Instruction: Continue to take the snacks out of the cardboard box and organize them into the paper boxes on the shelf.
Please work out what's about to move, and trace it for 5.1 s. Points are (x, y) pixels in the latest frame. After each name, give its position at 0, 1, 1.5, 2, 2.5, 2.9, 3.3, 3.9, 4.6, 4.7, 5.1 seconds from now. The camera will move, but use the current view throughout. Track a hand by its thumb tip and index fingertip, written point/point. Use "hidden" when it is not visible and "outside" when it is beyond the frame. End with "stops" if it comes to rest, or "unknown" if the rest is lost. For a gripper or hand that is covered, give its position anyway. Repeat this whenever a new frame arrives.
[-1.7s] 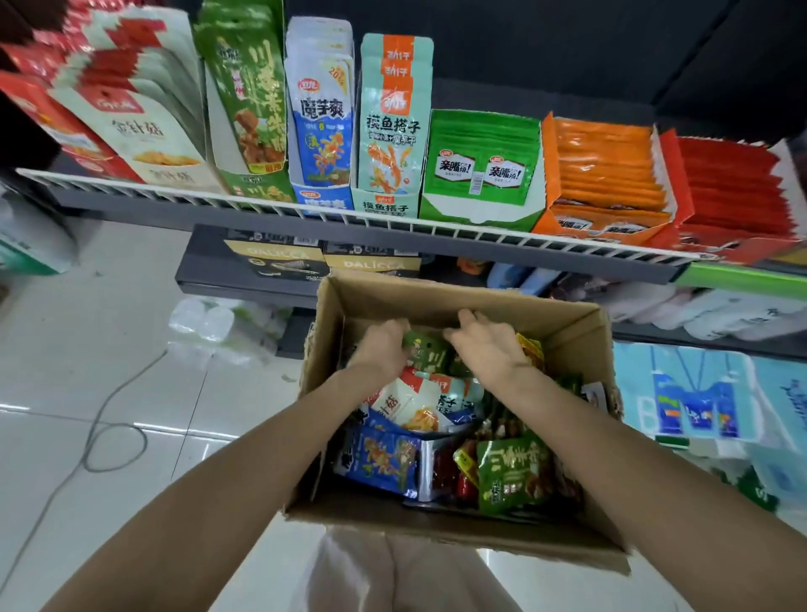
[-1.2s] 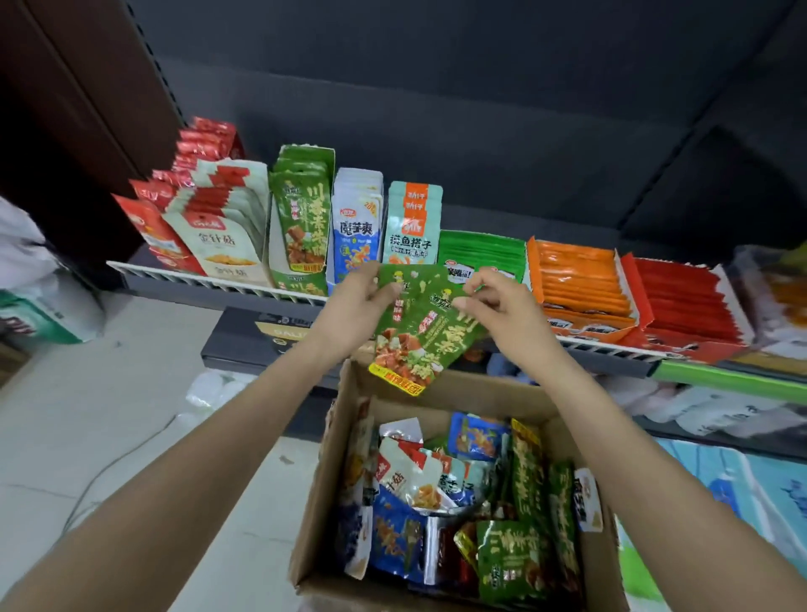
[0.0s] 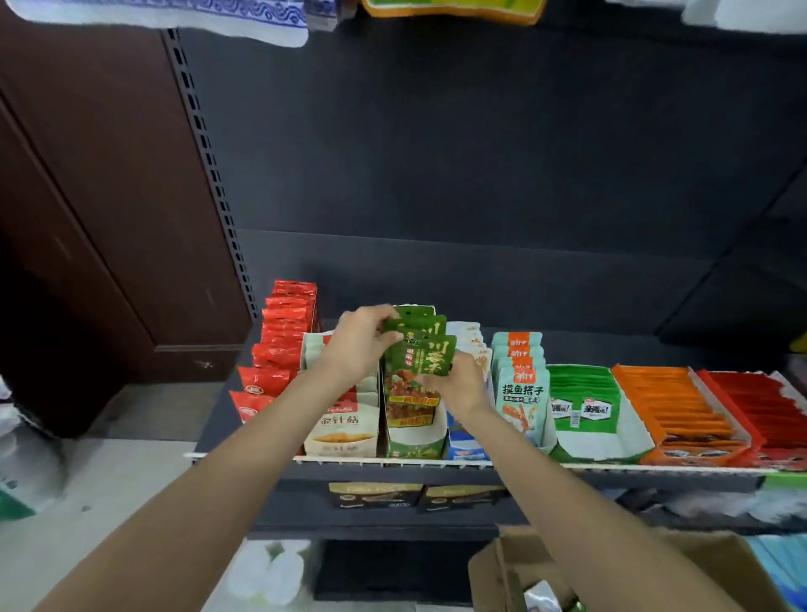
green snack packets: hidden hidden outside outside (713, 595) (636, 482) (525, 397) (431, 366) (414, 399) (414, 401) (406, 383)
left hand: (400, 331)/(401, 325) (569, 489)/(566, 479) outside outside/(664, 592) (662, 560)/(663, 507) (619, 473)/(634, 488) (558, 381)/(544, 378) (417, 341)/(408, 336) (400, 367)/(405, 353) (399, 363)/(407, 352) (467, 417)/(468, 401)
right hand: (413, 375)/(420, 361) (588, 503)/(576, 497) outside/(699, 597) outside (744, 534)/(725, 502) (711, 448)/(697, 441) (535, 383)/(544, 351) (434, 359)/(431, 357) (420, 392)/(423, 381) (424, 380)/(422, 364) (492, 413)/(479, 401)

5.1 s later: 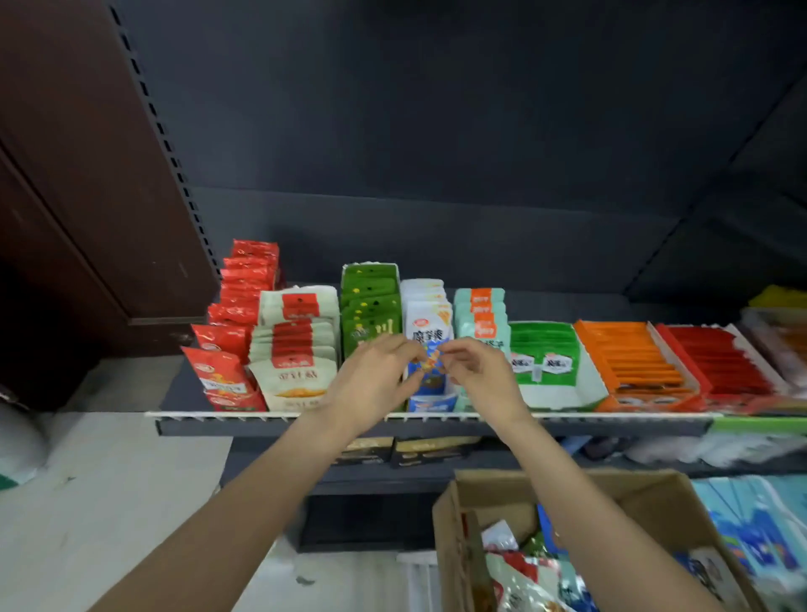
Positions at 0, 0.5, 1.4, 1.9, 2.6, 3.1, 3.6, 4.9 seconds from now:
green snack packet: outside outside outside (666, 554) (511, 484) (384, 368) (362, 327) hidden
green snack packet: hidden hidden outside (676, 564) (565, 410) (475, 330) (406, 329) (378, 358)
left hand: (422, 368)/(425, 354) (549, 532)/(550, 513) (613, 594)/(592, 586) (577, 483)/(562, 483) (473, 412)/(440, 366) (366, 308)/(360, 287) (381, 281)/(386, 283) (489, 424)/(489, 418)
right hand: (450, 365)/(436, 353) (601, 558)/(590, 543) (651, 595)/(641, 576) (649, 511)/(672, 525) (604, 374)/(609, 385) (488, 316)/(464, 303) (417, 290)/(405, 290) (514, 438)/(500, 430)

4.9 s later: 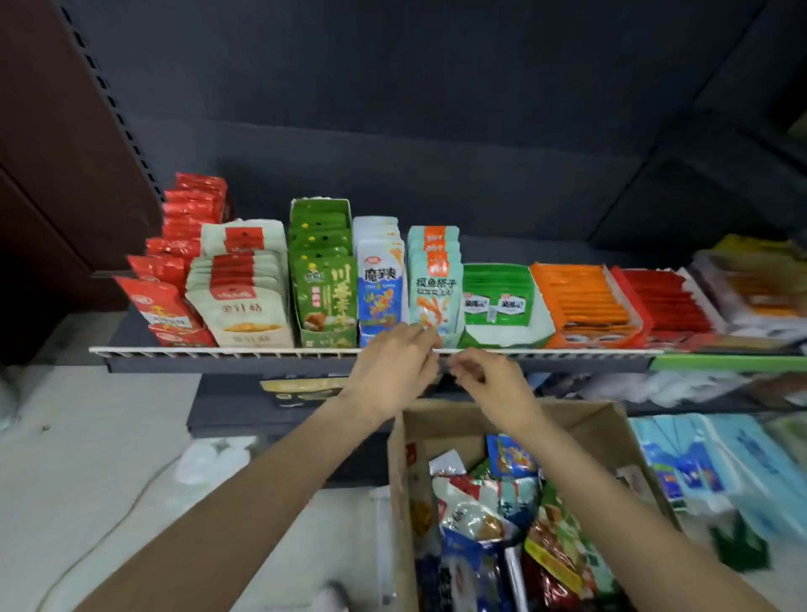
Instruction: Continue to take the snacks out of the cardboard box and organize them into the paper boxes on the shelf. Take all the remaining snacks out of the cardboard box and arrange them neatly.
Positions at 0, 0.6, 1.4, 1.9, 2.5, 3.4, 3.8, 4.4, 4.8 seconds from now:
teal snack packets: (511, 495) (505, 504) (515, 428) (456, 305) (444, 276) (441, 305) (451, 302) stops
left hand: (430, 354)/(432, 349) (464, 498)/(465, 473) (515, 432)/(517, 434) (431, 301)/(426, 314) (430, 269)/(426, 258) (432, 299)/(425, 266) (435, 313)/(441, 287) (482, 502)/(476, 469) (506, 484)/(505, 481)
right hand: (456, 369)/(445, 362) (540, 519)/(520, 476) (556, 394)/(558, 401) (496, 300)/(496, 293) (462, 254)/(479, 240) (455, 304)/(457, 278) (484, 322)/(482, 303) (525, 498)/(519, 463) (546, 473)/(538, 459)

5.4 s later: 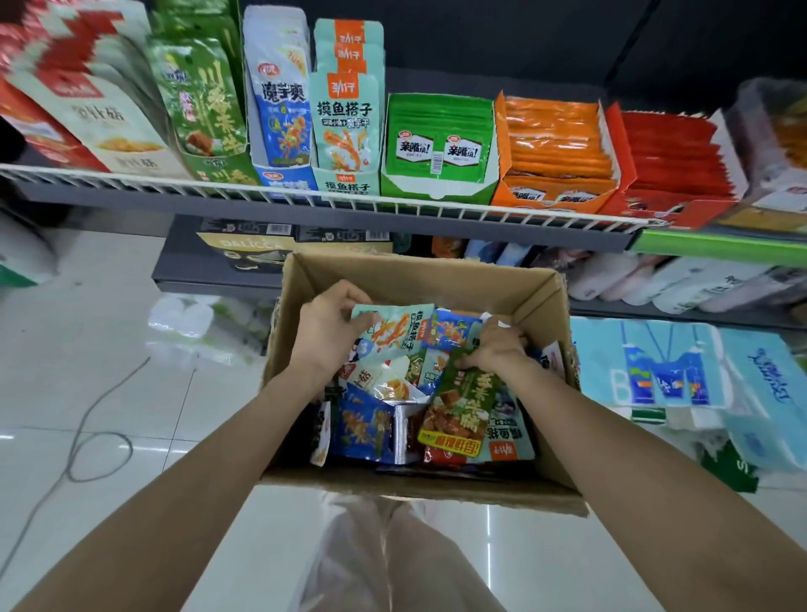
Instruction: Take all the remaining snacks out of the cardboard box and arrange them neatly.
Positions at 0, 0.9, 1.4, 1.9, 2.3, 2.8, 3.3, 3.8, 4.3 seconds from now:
teal snack packets: (393, 331) (403, 312) (428, 222) (344, 101) (273, 100) (314, 44) (336, 20) (353, 75) (331, 104)
green snack packet with yellow strip: (462, 401) (441, 361) stops
left hand: (376, 311)/(369, 305) (367, 302)/(371, 281) (329, 217)/(320, 203) (272, 97)/(269, 106) (234, 62)/(223, 36) (238, 2)/(270, 15) (321, 30)/(335, 1) (322, 80)/(334, 47) (309, 72)/(312, 30)
right hand: (453, 361)/(491, 324) (478, 330)/(517, 283) (476, 192)/(486, 175) (374, 51)/(400, 46) (262, 141)/(262, 98) (321, 57)/(338, 40) (316, 4)/outside (341, 108)/(359, 66) (349, 130)/(362, 113)

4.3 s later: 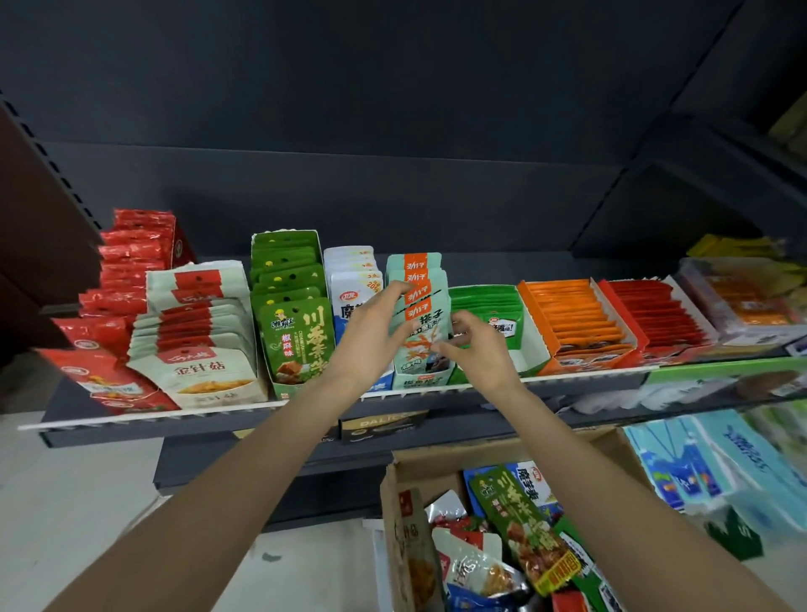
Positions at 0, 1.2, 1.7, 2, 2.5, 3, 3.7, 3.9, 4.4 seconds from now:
blue and white snack packets: (523, 485) (523, 485) (516, 474) (516, 469) (506, 475) (521, 467) (466, 404) (449, 392) (364, 283)
green snack packet with yellow strip: (525, 530) (525, 530) (518, 521) (521, 523) (534, 534) (520, 555) stops
left hand: (416, 315)/(415, 283) (501, 438)/(507, 420) (511, 515)/(475, 496) (508, 507)/(486, 504) (507, 507)/(456, 480) (534, 490)/(511, 473) (454, 407)/(405, 390) (497, 405)/(426, 366) (346, 301)/(327, 259)
right hand: (432, 342)/(438, 324) (544, 437)/(531, 431) (539, 499)/(554, 467) (532, 485)/(537, 483) (539, 490)/(537, 480) (556, 463)/(549, 448) (549, 389)/(545, 381) (487, 367)/(491, 362) (368, 280)/(367, 262)

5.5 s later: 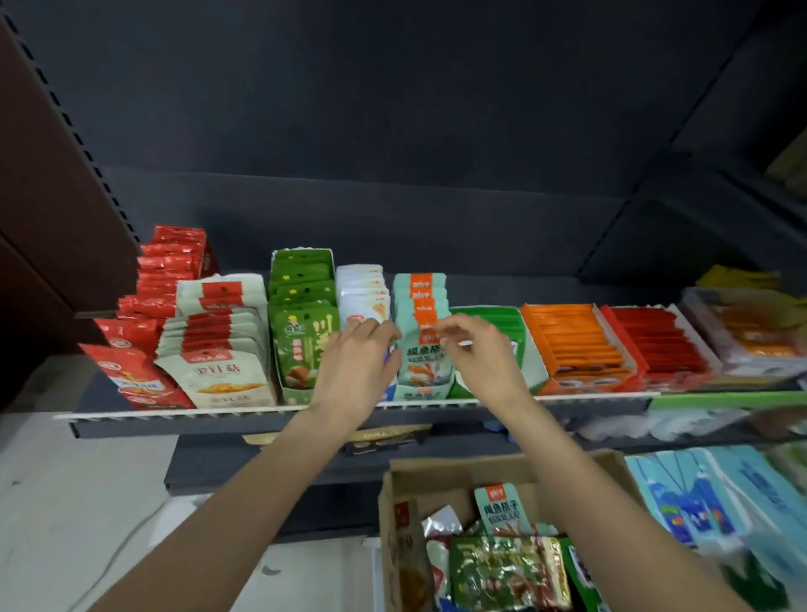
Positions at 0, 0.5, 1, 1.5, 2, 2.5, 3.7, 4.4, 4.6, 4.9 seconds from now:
blue and white snack packet: hidden hidden hidden (553, 577) (546, 549) (552, 482) (371, 343) (369, 355) (377, 351) (377, 351)
blue and white snack packet: outside outside outside outside outside (510, 474) (360, 343) (365, 352) hidden hidden
left hand: (397, 346)/(398, 334) (548, 560)/(528, 512) (549, 604)/(523, 547) outside (482, 581)/(483, 583) (469, 456)/(473, 479) (357, 313)/(351, 306) (362, 319)/(364, 300) (370, 338)/(374, 312) (431, 465)/(431, 444)
right hand: (445, 338)/(430, 328) (619, 565)/(600, 533) (632, 538)/(612, 523) (562, 562)/(559, 559) (571, 546)/(545, 524) (569, 469)/(563, 469) (369, 312)/(361, 316) (391, 319)/(383, 312) (411, 332)/(397, 319) (470, 460)/(453, 458)

